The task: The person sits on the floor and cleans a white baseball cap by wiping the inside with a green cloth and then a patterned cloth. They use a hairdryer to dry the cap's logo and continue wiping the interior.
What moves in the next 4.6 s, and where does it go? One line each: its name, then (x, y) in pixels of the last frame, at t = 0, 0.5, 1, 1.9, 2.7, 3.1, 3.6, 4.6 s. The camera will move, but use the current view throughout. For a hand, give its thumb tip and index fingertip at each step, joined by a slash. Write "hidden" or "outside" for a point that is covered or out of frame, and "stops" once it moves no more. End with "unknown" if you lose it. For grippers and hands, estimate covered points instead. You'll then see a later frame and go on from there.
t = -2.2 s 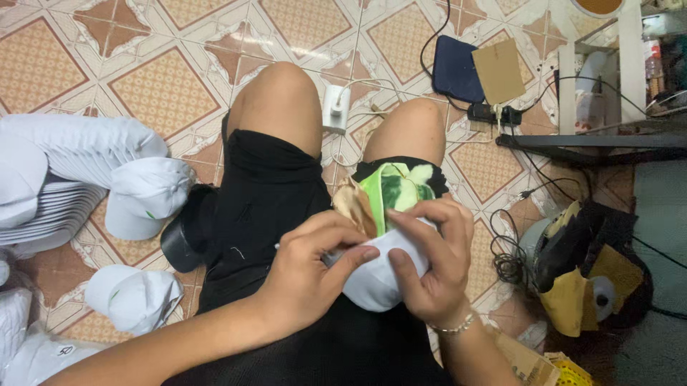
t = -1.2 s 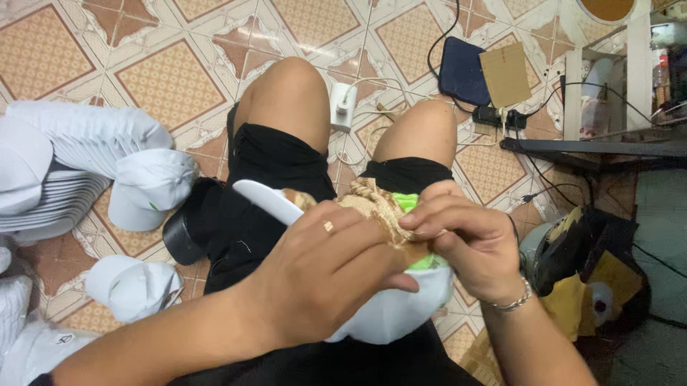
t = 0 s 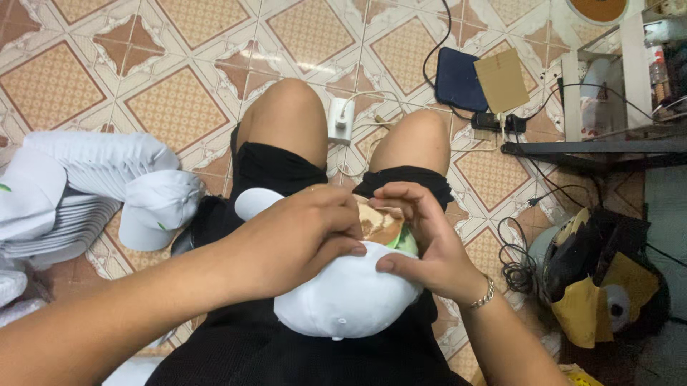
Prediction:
white baseball cap with green sprout logo: (343, 283) (340, 297) (344, 294) (340, 285) (340, 262) (327, 264) (341, 198) outside
green and beige patterned cloth bundle: (382, 225) (390, 251) (385, 241) (369, 227) (369, 205) (353, 201) hidden hidden
left hand: (360, 253)/(354, 243) (362, 265)/(356, 262) (365, 262)/(361, 257) (362, 251)/(346, 246) (366, 220)/(369, 207) (350, 214)/(329, 207) (308, 226)/(314, 157) outside
right hand: (381, 267)/(384, 199) (375, 282)/(373, 259) (371, 298)/(358, 257) (374, 263)/(361, 265) (379, 226)/(376, 195) (410, 245)/(395, 208) (422, 166)/(415, 140) outside

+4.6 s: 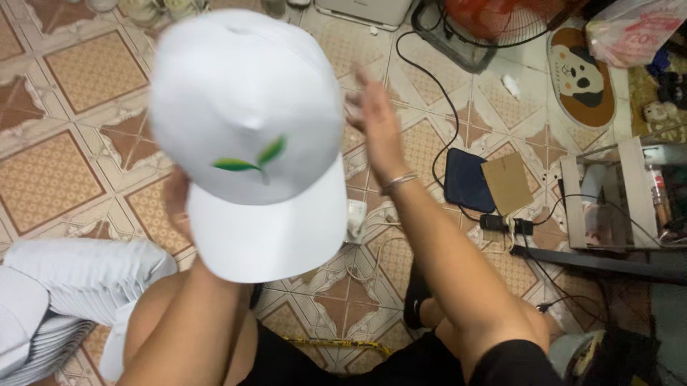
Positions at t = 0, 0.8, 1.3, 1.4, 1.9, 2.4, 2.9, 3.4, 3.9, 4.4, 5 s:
white baseball cap with green sprout logo: (255, 150) (254, 138) (324, 149) (329, 152) (354, 159) (345, 167) (348, 168) (349, 171) stops
white handheld dryer/steamer: (355, 221) (356, 207) (469, 183) (460, 192) (462, 190) (450, 199) (449, 198) (461, 193) (455, 198) (459, 197) (449, 208)
left hand: (171, 177)/(224, 143) (175, 149)/(215, 123) (270, 156)/(305, 132) (278, 159)/(313, 137) (321, 176)/(344, 157) (308, 179)/(335, 154) (312, 180)/(337, 156) (312, 185)/(335, 156) stops
right hand: (362, 106)/(360, 84) (355, 211)/(352, 204) (451, 226)/(452, 209) (445, 236)/(442, 216) (445, 235)/(439, 221) (436, 238)/(430, 226) (438, 244)/(438, 232) (443, 240)/(445, 229) (446, 249)/(445, 230) (448, 248)/(446, 222) (444, 254)/(443, 229)

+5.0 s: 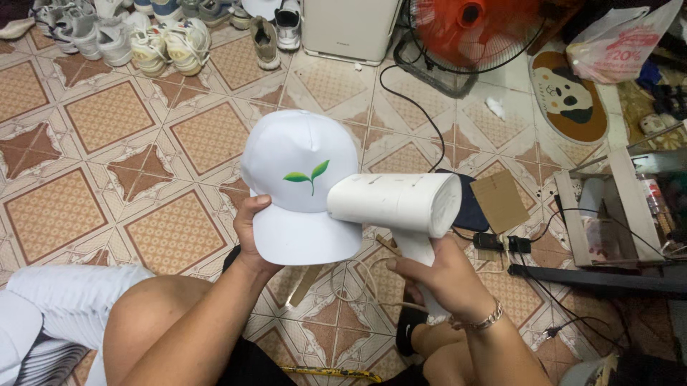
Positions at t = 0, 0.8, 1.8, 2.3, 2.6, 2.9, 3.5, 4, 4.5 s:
white baseball cap with green sprout logo: (303, 187) (304, 186) (290, 178) (303, 189) stops
white handheld dryer/steamer: (401, 213) (402, 205) (444, 187) (419, 197) (416, 203) (405, 210) (416, 205) (404, 212) (408, 209)
left hand: (264, 198)/(295, 173) (268, 199)/(290, 173) (243, 193)/(287, 166) (260, 199)/(297, 178) (260, 199)/(295, 177) (266, 198)/(296, 177) (277, 209)/(303, 183) stops
right hand: (393, 257)/(397, 235) (387, 254)/(396, 235) (418, 232)/(426, 219) (402, 244)/(405, 232) (401, 249)/(406, 234) (394, 255)/(398, 236) (402, 249)/(406, 241) (399, 261)/(402, 240) (402, 257)/(404, 243)

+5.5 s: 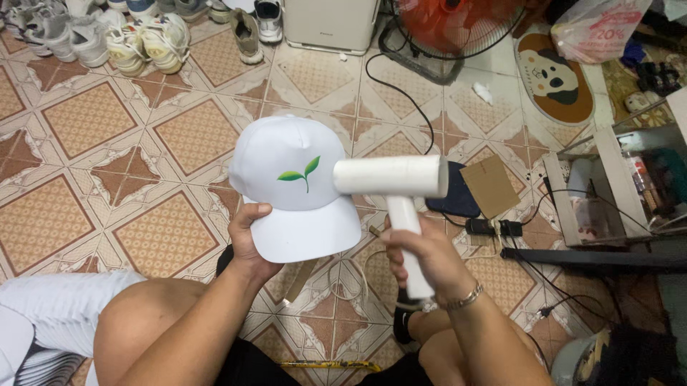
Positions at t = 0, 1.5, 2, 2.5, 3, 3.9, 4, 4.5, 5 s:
white baseball cap with green sprout logo: (295, 189) (289, 188) (293, 193) (296, 194) (298, 191) (285, 184) (286, 185) (304, 201) (302, 194)
white handheld dryer/steamer: (395, 190) (402, 195) (393, 207) (393, 202) (402, 190) (445, 175) (442, 179) (417, 187) (402, 198)
left hand: (267, 207)/(291, 182) (258, 210)/(289, 183) (264, 210)/(294, 186) (264, 212)/(293, 185) (265, 210)/(296, 184) (244, 206)/(281, 176) (245, 207)/(284, 177) (265, 220)/(301, 193) (275, 213)/(304, 199)
right hand: (385, 237)/(388, 233) (394, 246)/(397, 227) (387, 255)/(393, 240) (385, 251)/(389, 238) (385, 236)/(393, 223) (439, 230)/(424, 215) (424, 231)/(416, 217) (403, 235)/(407, 224) (396, 242)/(401, 228)

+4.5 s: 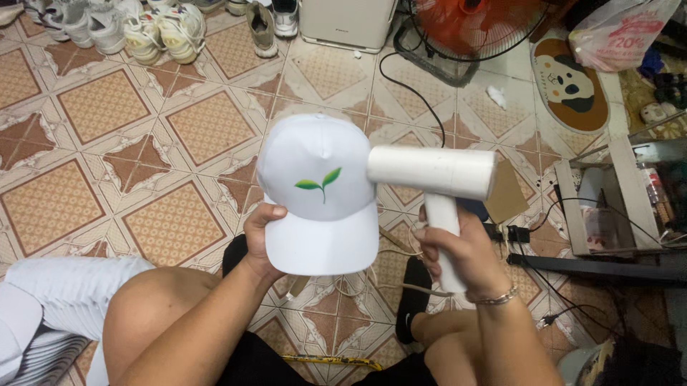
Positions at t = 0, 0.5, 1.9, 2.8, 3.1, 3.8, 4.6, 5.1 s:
white baseball cap with green sprout logo: (319, 194) (316, 187) (323, 206) (326, 207) (325, 207) (320, 184) (319, 181) (344, 160)
green and beige patterned cloth bundle: hidden hidden (289, 200) (287, 200) (287, 201) (281, 190) (286, 186) (317, 173)
white handheld dryer/steamer: (435, 187) (418, 196) (391, 199) (408, 185) (401, 192) (386, 216) (389, 217) (398, 208)
left hand: (280, 211)/(316, 186) (289, 205)/(318, 192) (327, 223)/(294, 213) (324, 225)/(294, 217) (324, 224)/(298, 219) (322, 207)/(286, 203) (326, 204)/(274, 186) (342, 241)/(315, 184)
right hand: (418, 234)/(422, 223) (410, 241)/(415, 227) (385, 242)/(389, 233) (391, 229)/(396, 228) (387, 234)/(392, 229) (389, 270)/(390, 256) (387, 267)/(392, 246) (389, 260)/(394, 242)

